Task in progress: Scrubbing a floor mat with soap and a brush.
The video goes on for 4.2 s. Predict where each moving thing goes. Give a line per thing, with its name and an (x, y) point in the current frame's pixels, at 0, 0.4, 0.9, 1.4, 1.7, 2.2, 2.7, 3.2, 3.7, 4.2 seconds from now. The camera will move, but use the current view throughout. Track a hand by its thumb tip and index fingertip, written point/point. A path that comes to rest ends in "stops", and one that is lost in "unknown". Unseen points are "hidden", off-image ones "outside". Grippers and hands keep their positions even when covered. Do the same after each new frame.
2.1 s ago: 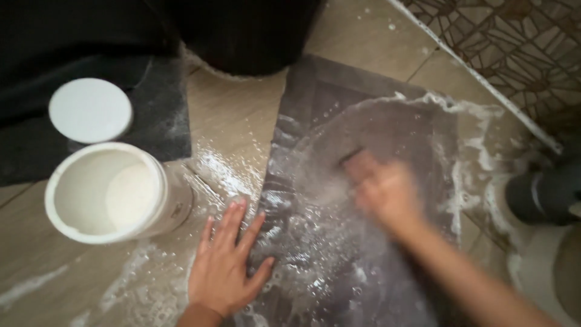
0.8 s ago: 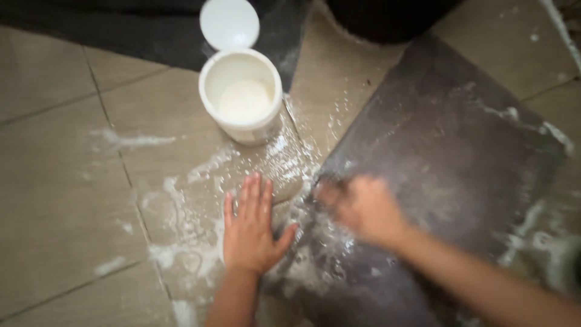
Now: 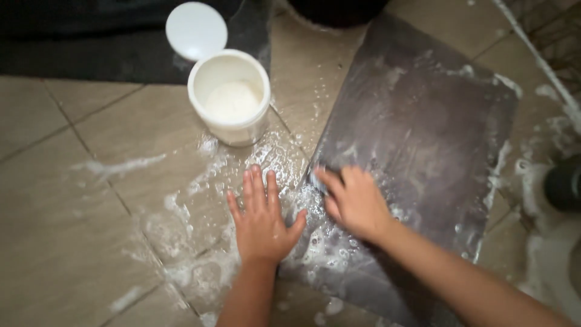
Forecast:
grey-purple floor mat: (404, 173) (400, 165) (402, 164) (400, 168) (402, 176) (398, 176) (399, 170) (412, 155) (422, 147) (416, 141)
small dark scrub brush: (325, 180) (329, 158) (301, 197) (320, 175) (318, 145) (318, 168) (314, 182) (355, 141) (370, 96) (472, 66)
left hand: (305, 213)/(269, 174) (306, 210)/(270, 171) (313, 217)/(274, 169) (311, 223)/(274, 171) (315, 218)/(275, 167) (314, 220)/(278, 166) (315, 220)/(281, 164) (330, 187)/(300, 137) (346, 163)/(331, 107) (352, 154)/(336, 94)
right hand: (335, 189)/(324, 163) (344, 170)/(338, 146) (300, 200)/(301, 184) (312, 179)/(324, 172) (320, 143)/(330, 136) (313, 166)/(326, 156) (309, 197)/(300, 176) (343, 157)/(341, 142) (365, 110)/(366, 98) (447, 77)/(449, 87)

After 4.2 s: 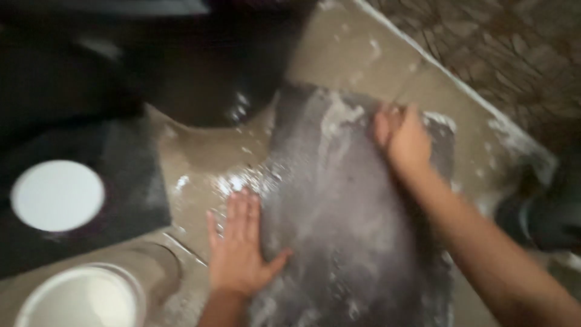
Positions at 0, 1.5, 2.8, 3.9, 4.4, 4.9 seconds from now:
small dark scrub brush: (390, 118) (436, 165) (438, 153) (388, 174) (408, 185) (384, 188)
left hand: (291, 255)/(253, 197) (378, 259)/(353, 210) (359, 250)/(351, 214) (356, 243)/(343, 207) stops
right hand: (369, 135)/(376, 141) (419, 163)/(439, 165) (417, 165)/(436, 160) (380, 173)/(398, 160) (404, 170)/(423, 168) (378, 178)/(396, 168)

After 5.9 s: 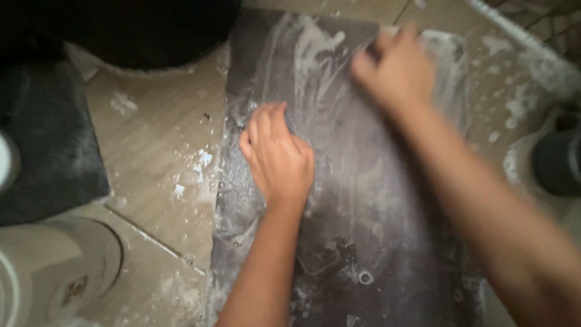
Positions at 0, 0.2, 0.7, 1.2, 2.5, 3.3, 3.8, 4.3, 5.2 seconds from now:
grey-purple floor mat: (345, 177) (347, 164) (339, 172) (345, 167) (347, 161) (342, 197) (353, 216) (362, 218) (373, 319)
small dark scrub brush: (374, 52) (348, 196) (341, 211) (363, 180) (443, 62) (361, 283) (282, 288) (577, 243) (536, 212)
left hand: (287, 132)/(280, 102) (289, 130)/(284, 97) (286, 132)/(286, 106) (286, 126)/(288, 103) (307, 121)/(286, 92) (311, 130)/(289, 106) (272, 130)/(272, 111) (259, 203)/(225, 193) outside/(239, 296)
right hand: (356, 63)/(381, 46) (336, 180)/(348, 143) (336, 193)/(349, 176) (355, 184)/(368, 164) (408, 83)/(430, 81) (359, 266)/(376, 257) (300, 255)/(305, 237) (470, 194)/(486, 181) (504, 220)/(529, 181)

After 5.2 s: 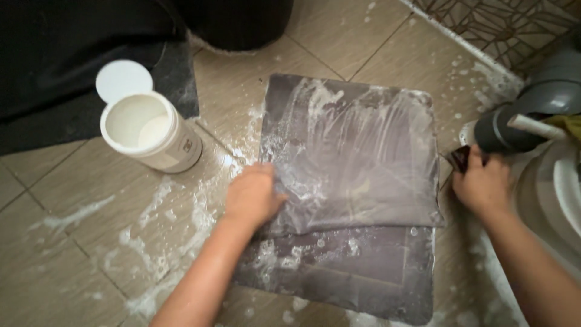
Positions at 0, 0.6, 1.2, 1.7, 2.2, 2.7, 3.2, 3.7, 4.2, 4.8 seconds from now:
grey-purple floor mat: (345, 195) (344, 204) (332, 212) (332, 212) (332, 212) (330, 208) (335, 202) (334, 197) (336, 200) (331, 202)
small dark scrub brush: (463, 159) (473, 162) (408, 145) (251, 134) (351, 158) (360, 130) (269, 199) (276, 112) (289, 129) (277, 119)
white plastic soap jar: (151, 132) (151, 132) (217, 127) (252, 133) (184, 116) (186, 124) stops
left hand: (283, 200)/(270, 181) (269, 226)/(264, 211) (226, 158)/(195, 144) (262, 172)/(240, 134) (224, 153)/(173, 127) (281, 218)/(235, 171) (275, 218)/(235, 167) (275, 221)/(229, 166) (264, 230)/(231, 162) (260, 238)/(241, 159)
right hand: (453, 176)/(466, 147) (424, 231)/(397, 206) (417, 163)/(414, 138) (259, 143)/(251, 131) (356, 177)/(361, 145) (354, 153)/(362, 140) (281, 208)/(260, 187) (288, 152)/(273, 136) (294, 148)/(291, 130) (293, 139)/(294, 122)

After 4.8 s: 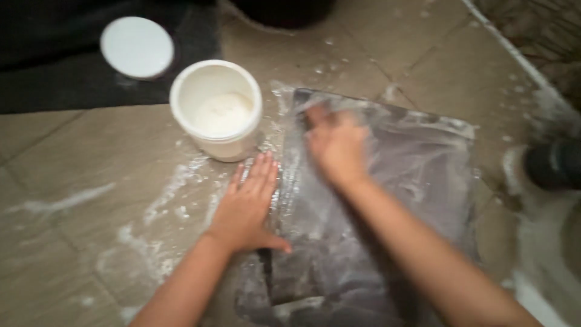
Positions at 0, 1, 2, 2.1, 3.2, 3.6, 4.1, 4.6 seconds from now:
grey-purple floor mat: (372, 218) (373, 202) (367, 205) (367, 207) (376, 224) (375, 225) (380, 223) (386, 215)
small dark scrub brush: (316, 116) (436, 122) outside outside (337, 209) (347, 206) (302, 214) (315, 123)
left hand: (291, 254)/(274, 161) (315, 158)/(307, 113) (316, 154)/(305, 109) (321, 146)/(305, 107) (305, 234)/(290, 166) (295, 240)/(279, 170) (296, 241)/(272, 168) (302, 241)/(262, 156)
right hand: (327, 140)/(331, 121) (423, 119)/(427, 128) outside outside (350, 195)/(361, 203) (371, 197)/(383, 207) (319, 204)/(312, 190) (308, 149)/(321, 140)

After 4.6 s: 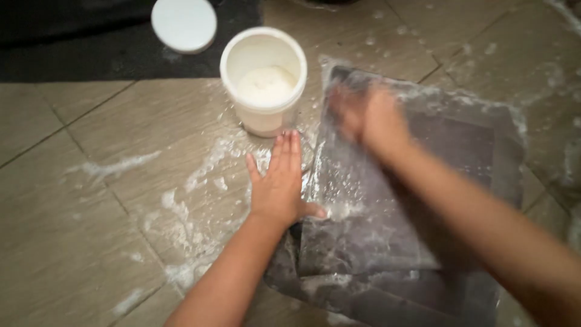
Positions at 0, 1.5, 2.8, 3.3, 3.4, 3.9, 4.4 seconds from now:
grey-purple floor mat: (409, 200) (408, 198) (421, 203) (413, 196) (415, 192) (407, 195) (415, 192)
small dark scrub brush: (343, 102) (329, 155) (430, 110) (454, 107) (505, 116) (517, 126) (536, 118)
left hand: (321, 217)/(288, 131) (325, 225)/(286, 138) (345, 153)/(333, 106) (349, 155)/(343, 105) (353, 153)/(347, 104) (349, 157)/(342, 105) (350, 154)/(339, 103)
right hand: (334, 128)/(348, 120) (333, 159)/(314, 138) (424, 108)/(425, 111) (448, 102)/(443, 114) (480, 114)/(487, 105) (486, 127)/(498, 113) (508, 133)/(523, 112)

